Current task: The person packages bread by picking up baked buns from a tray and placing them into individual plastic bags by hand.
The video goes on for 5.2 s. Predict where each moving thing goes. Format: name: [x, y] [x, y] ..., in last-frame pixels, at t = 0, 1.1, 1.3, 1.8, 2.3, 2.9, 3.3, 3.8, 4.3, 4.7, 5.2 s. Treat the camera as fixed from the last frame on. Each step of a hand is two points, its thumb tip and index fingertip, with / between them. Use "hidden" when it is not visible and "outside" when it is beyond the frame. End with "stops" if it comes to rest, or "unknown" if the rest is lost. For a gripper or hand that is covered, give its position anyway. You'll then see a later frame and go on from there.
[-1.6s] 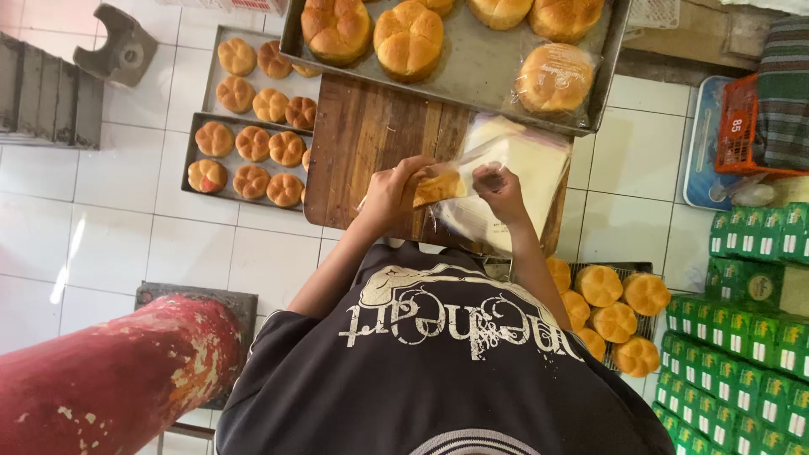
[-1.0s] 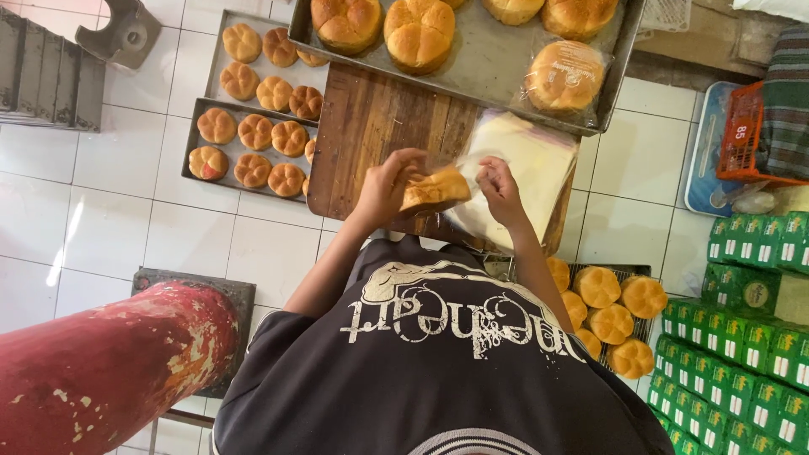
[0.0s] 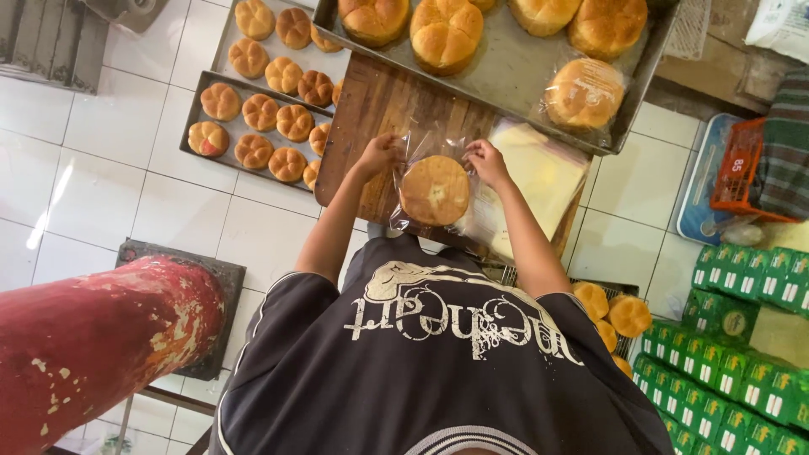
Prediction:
round bun in clear plastic bag: [435, 191] [433, 185] [427, 191] [525, 44] [513, 70] [509, 58] stops
clear printed plastic bag: hidden hidden hidden hidden hidden hidden [507, 196] [504, 181] [501, 182] [508, 197] [468, 172]
left hand: [401, 149]/[404, 139] [398, 162]/[399, 155] [399, 163]/[400, 155] [470, 40]/[472, 37] [464, 105]/[456, 100] [476, 130]/[467, 107] [479, 190]/[479, 162] [481, 174]/[488, 170] [489, 164]/[481, 150] [499, 179]/[494, 180] [448, 142]/[455, 134]
right hand: [469, 155]/[466, 149] [467, 170]/[466, 165] [465, 174]/[469, 162] [562, 80]/[565, 82] [520, 143]/[517, 132] [596, 221]/[595, 218] [593, 232]/[604, 219] [526, 186]/[543, 174] [532, 185]/[546, 178] [531, 182]/[604, 118] [500, 152]/[498, 156]

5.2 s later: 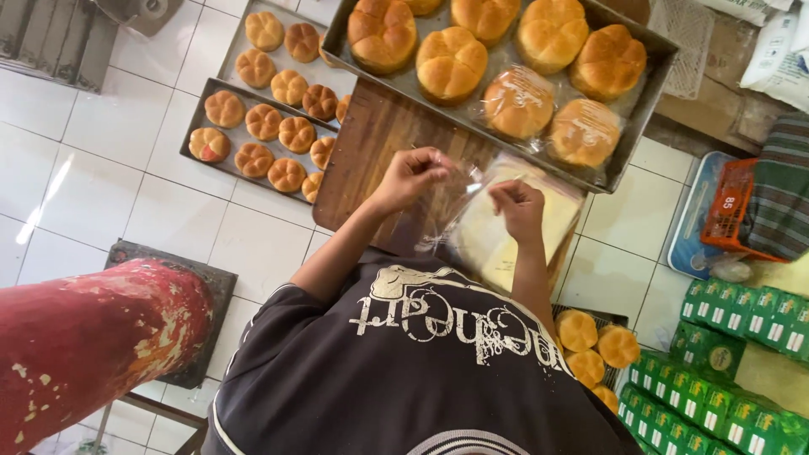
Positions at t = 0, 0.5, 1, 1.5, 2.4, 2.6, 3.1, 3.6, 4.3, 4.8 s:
golden flower-shaped bun: [450, 64] [450, 64] [450, 64] [434, 71] [466, 80] [488, 111] [497, 135] [453, 192] [328, 219] [383, 217]
clear printed plastic bag: [463, 206] [405, 186] [288, 158] [237, 151] [377, 169] [404, 185] [421, 220] [419, 190] [413, 236] [374, 227]
left hand: [445, 177]/[453, 170] [380, 167]/[362, 167] [330, 160]/[321, 153] [299, 157]/[298, 148] [353, 188]/[351, 183] [374, 208]/[377, 205] [391, 234]/[396, 228] [403, 210]/[405, 194] [381, 235]/[391, 222] [389, 216]/[393, 206]
right hand: [494, 189]/[492, 192] [462, 171]/[444, 183] [488, 89]/[494, 86] [484, 63]/[485, 79] [531, 117]/[512, 86] [549, 138]/[530, 103] [566, 204]/[550, 156] [610, 177]/[587, 104] [598, 213]/[592, 102] [533, 224]/[539, 153]

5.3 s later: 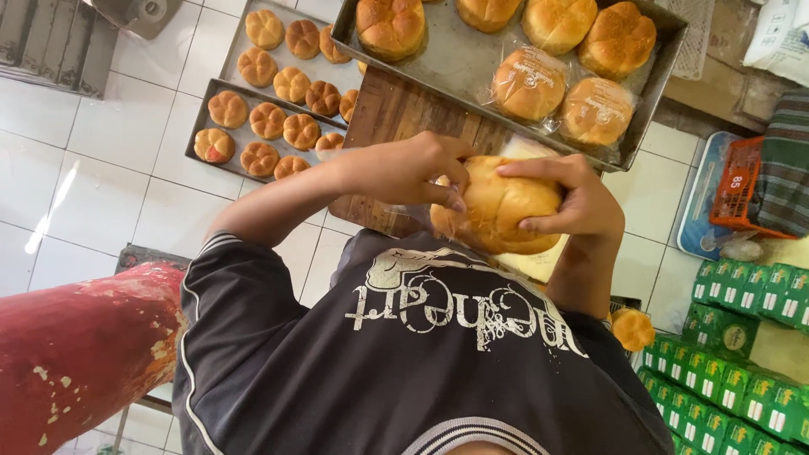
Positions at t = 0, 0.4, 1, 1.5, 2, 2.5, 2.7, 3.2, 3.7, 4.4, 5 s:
golden flower-shaped bun: [499, 205] [493, 215] [460, 183] [446, 194] [399, 223] [441, 132] [403, 151] [441, 162] [444, 161] [438, 199] [441, 201]
clear printed plastic bag: [427, 209] [409, 189] [377, 132] [412, 180] [423, 232] [442, 137] [415, 138] [441, 159] [450, 153] [441, 183] [443, 186]
left hand: [460, 210]/[460, 200] [477, 211]/[478, 198] [472, 169]/[477, 169] [487, 186]/[484, 178] [492, 249]/[492, 239] [465, 172]/[446, 167] [478, 159]/[465, 159] [410, 125]/[423, 111] [439, 143]/[444, 135] [411, 143]/[408, 145] [413, 155]/[418, 134]
right hand: [525, 229]/[507, 171] [489, 231]/[484, 186] [470, 210]/[470, 192] [472, 202]/[471, 176] [452, 220]/[445, 208] [538, 170]/[530, 157] [436, 204]/[467, 148] [445, 178]/[464, 145] [485, 161]/[488, 154] [488, 169]/[488, 167] [417, 137]/[419, 125]

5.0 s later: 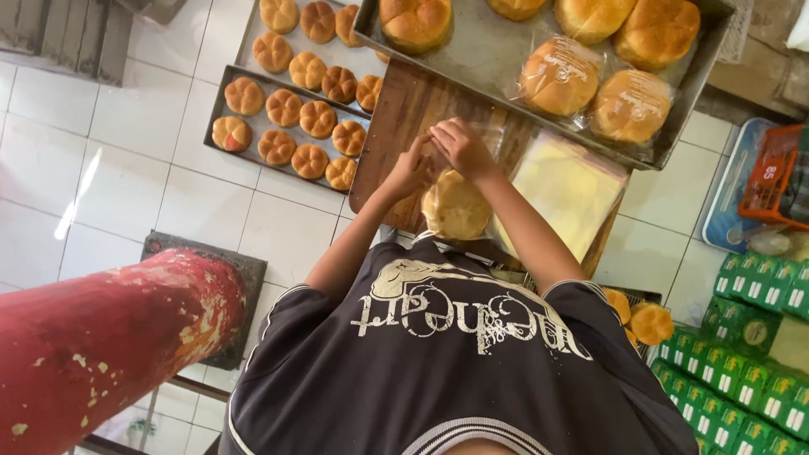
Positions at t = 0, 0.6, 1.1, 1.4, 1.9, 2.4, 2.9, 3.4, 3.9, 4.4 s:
golden flower-shaped bun: [456, 205] [457, 213] [457, 217] [447, 210] [440, 204] [439, 206] [437, 196] [437, 188] [440, 188] [446, 196]
clear printed plastic bag: [459, 190] [456, 200] [458, 206] [451, 195] [439, 188] [438, 192] [437, 193] [437, 188] [440, 188] [446, 196]
left hand: [428, 158]/[433, 136] [444, 167]/[453, 144] [453, 172]/[468, 153] [414, 163]/[423, 142] [397, 169]/[397, 155] [407, 168]/[412, 152] [399, 159]/[404, 159] [403, 156]/[402, 160] [411, 163]/[406, 149] [423, 164]/[420, 150]
right hand: [433, 140]/[434, 128] [466, 144]/[466, 141] [527, 106]/[516, 124] [715, 153]/[709, 156] [462, 175]/[467, 155] [460, 161]/[456, 148] [483, 167]/[475, 164] [485, 174]/[480, 172] [475, 185]/[477, 175] [489, 197]/[495, 187]

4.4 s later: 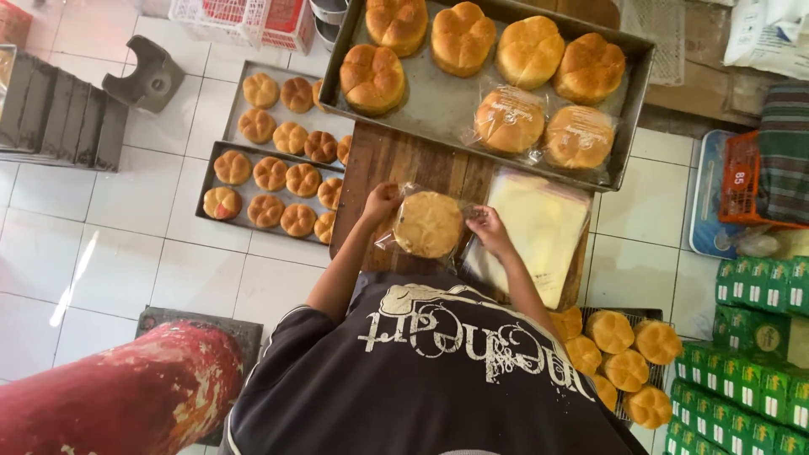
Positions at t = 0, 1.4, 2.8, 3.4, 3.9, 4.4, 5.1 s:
golden flower-shaped bun: [429, 224] [455, 109] [454, 102] stops
clear printed plastic bag: [429, 224] [455, 109] [454, 102] stops
clear printed plastic bag: hidden [533, 234] [533, 234] [535, 230] [528, 237] [479, 220] [380, 204]
left hand: [404, 196]/[399, 184] [413, 114]/[414, 112] [499, 229]/[504, 208] [508, 200]/[481, 183] [502, 205]/[500, 199] [469, 185]/[470, 166] [376, 169]/[371, 140]
right hand: [470, 220]/[473, 209] [567, 283]/[561, 278] [549, 233]/[552, 226] [557, 231]/[558, 219] [549, 230]/[553, 226] [509, 201]/[544, 163] [451, 156]/[452, 155]

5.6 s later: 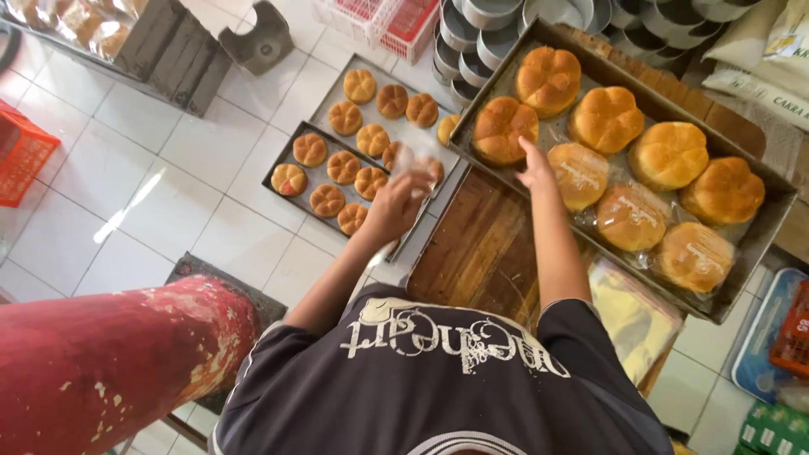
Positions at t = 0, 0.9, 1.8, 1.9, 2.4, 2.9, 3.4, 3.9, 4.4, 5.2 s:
browned flower-shaped bun: [504, 130] [532, 132] [642, 246] [642, 248] [666, 227] [620, 231] [621, 280] [562, 272] [602, 240] [594, 255]
clear printed plastic bag: [407, 202] [458, 211] [465, 191] [474, 191] [521, 213] [511, 274] [504, 252] [497, 201] [526, 152] [526, 204]
left hand: [426, 199]/[425, 194] [456, 244]/[439, 245] [485, 228]/[502, 221] [476, 230]/[490, 225] [496, 229]/[501, 222] [521, 263]/[521, 263] [527, 254]/[531, 248] [517, 275]/[535, 265] [573, 215]/[562, 214] [559, 238]/[560, 231]
right hand: [522, 135]/[532, 143] [559, 150]/[548, 141] [674, 293]/[655, 229] [674, 293]/[654, 230] [651, 292]/[632, 239] [655, 281]/[630, 228] [647, 301]/[583, 244] [536, 281]/[543, 249] [565, 282]/[612, 254] [570, 282]/[580, 260]

